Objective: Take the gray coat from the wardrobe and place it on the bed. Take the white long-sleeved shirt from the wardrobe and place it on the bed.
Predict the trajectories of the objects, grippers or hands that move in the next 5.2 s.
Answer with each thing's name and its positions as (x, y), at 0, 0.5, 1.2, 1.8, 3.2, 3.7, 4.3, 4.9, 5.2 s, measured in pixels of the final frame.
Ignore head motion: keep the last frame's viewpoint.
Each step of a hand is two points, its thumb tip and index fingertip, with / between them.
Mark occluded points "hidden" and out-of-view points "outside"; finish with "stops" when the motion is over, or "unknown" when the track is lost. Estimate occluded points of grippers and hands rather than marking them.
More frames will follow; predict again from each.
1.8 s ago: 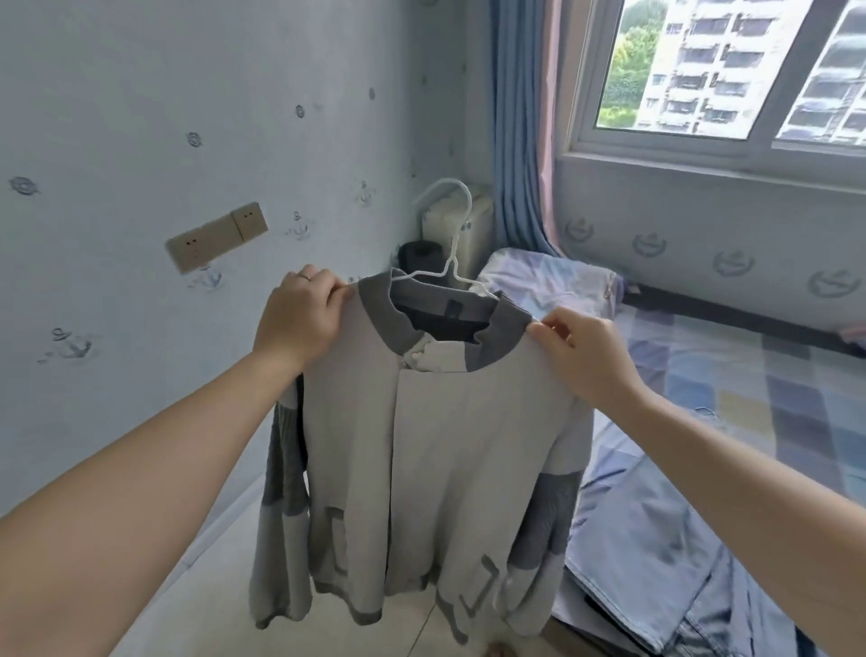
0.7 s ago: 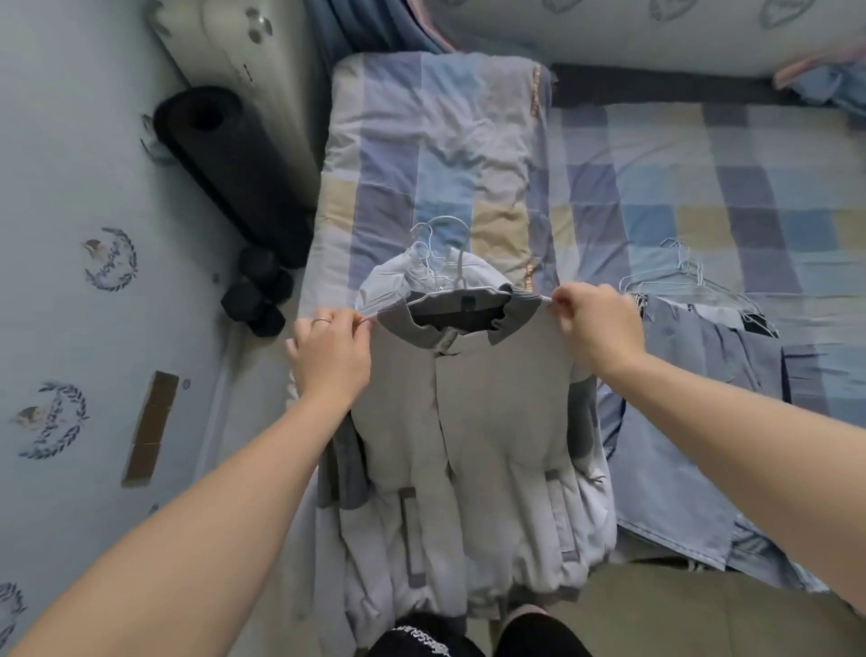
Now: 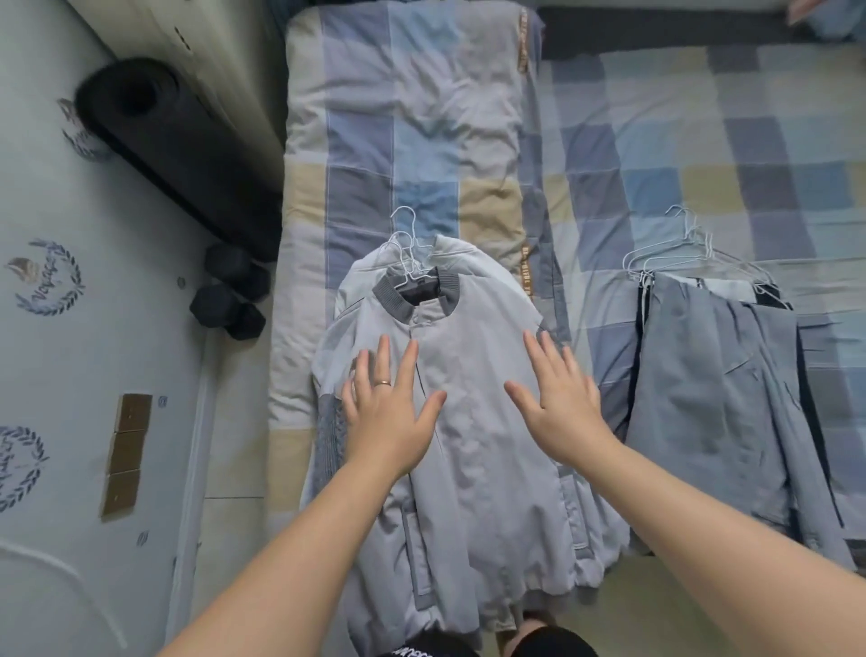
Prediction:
left hand: (436, 387)/(410, 338) (578, 440)/(554, 357) outside unknown
right hand: (511, 379)/(529, 331) (670, 462)/(735, 404) outside unknown

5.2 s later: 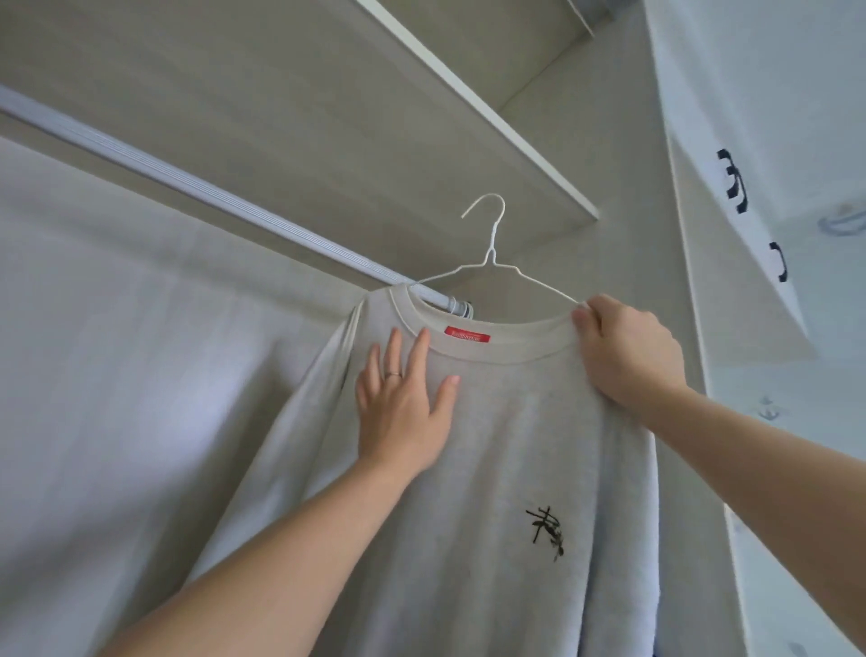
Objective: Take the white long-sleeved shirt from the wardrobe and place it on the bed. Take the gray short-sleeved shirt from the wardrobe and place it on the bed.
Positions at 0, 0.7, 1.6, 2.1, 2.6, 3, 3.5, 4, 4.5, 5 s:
left hand: (448, 372)/(421, 326) outside unknown
right hand: (584, 301)/(592, 323) outside unknown

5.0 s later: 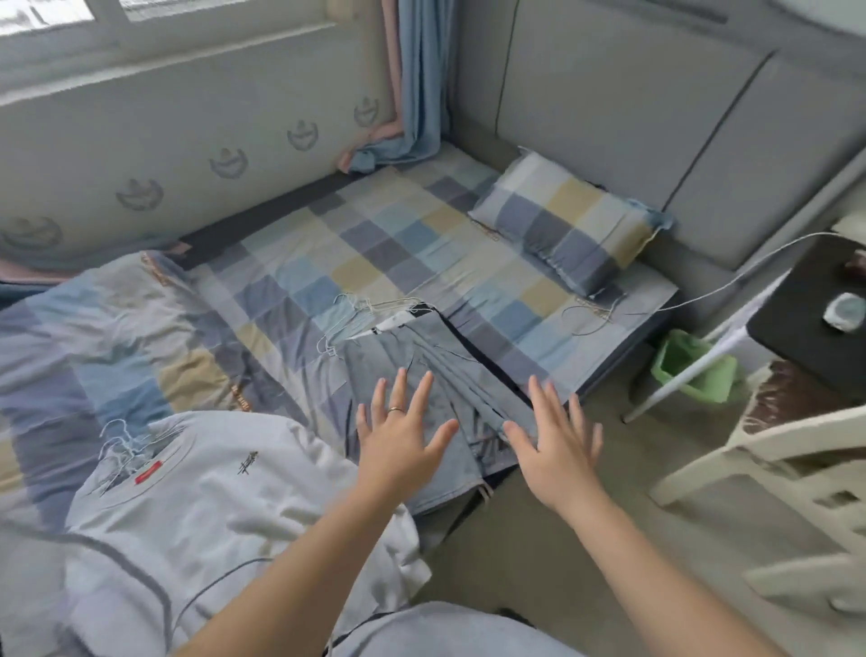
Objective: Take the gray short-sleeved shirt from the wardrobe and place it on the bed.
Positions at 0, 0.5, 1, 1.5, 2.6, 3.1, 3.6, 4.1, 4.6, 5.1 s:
left hand: (454, 415)/(429, 368) (829, 456)/(817, 396) outside unknown
right hand: (510, 416)/(535, 372) outside outside unknown

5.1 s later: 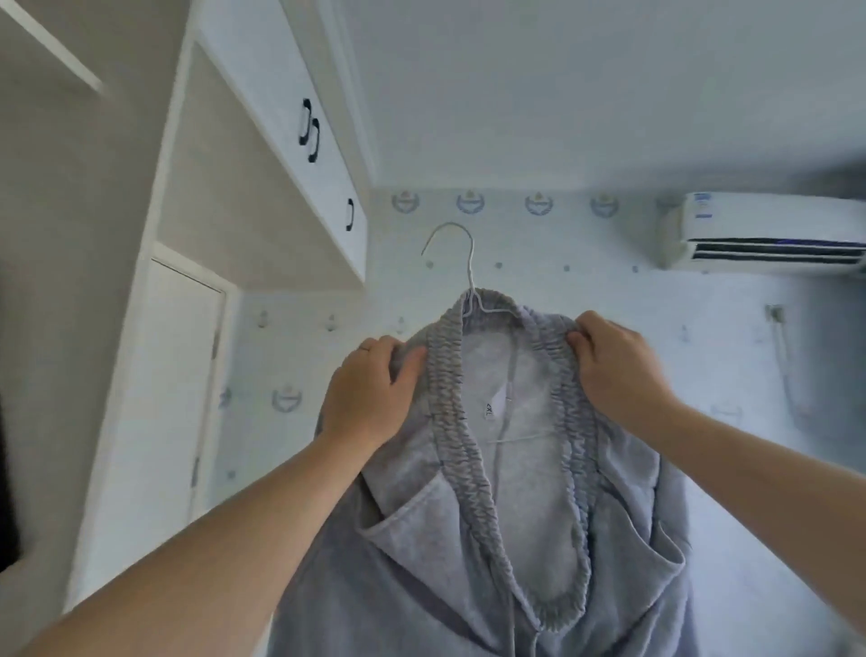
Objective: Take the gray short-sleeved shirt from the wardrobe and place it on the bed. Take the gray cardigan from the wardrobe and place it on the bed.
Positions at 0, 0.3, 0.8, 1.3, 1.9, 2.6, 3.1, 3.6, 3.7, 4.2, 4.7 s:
gray shorts with gray drawstring: (501, 501) (798, 622) outside hidden hidden hidden hidden hidden hidden hidden hidden
left hand: (419, 343)/(407, 360) (654, 431)/(632, 462) outside unknown
right hand: (573, 330)/(579, 346) outside outside unknown

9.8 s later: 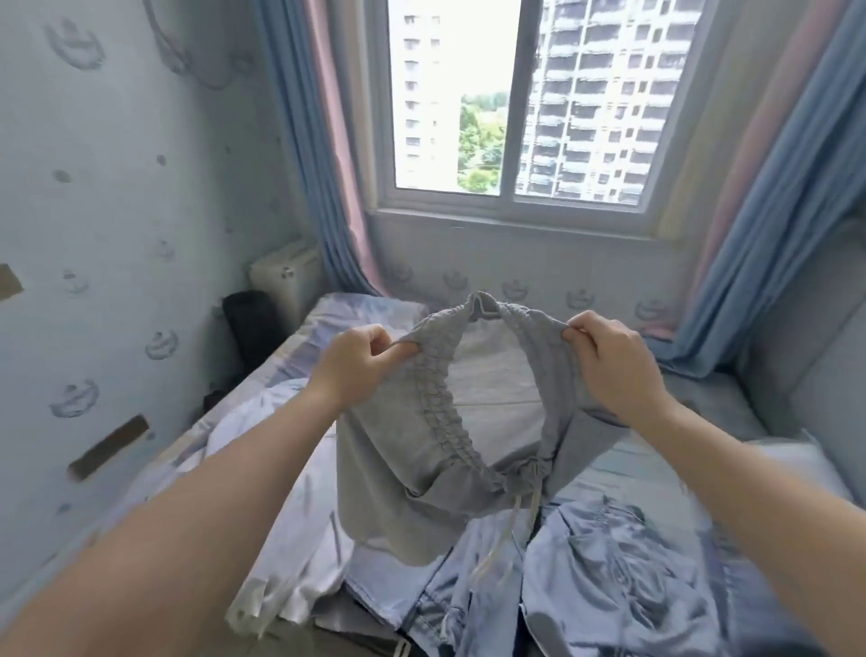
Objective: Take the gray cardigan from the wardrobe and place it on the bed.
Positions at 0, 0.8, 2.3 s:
gray shorts with white drawstring: (467, 420) (680, 538) (675, 513)
left hand: (420, 343)/(382, 363) (633, 462)/(606, 465) (657, 495)/(642, 470)
right hand: (572, 334)/(567, 339) (784, 508)/(785, 517) (706, 514)/(722, 499)

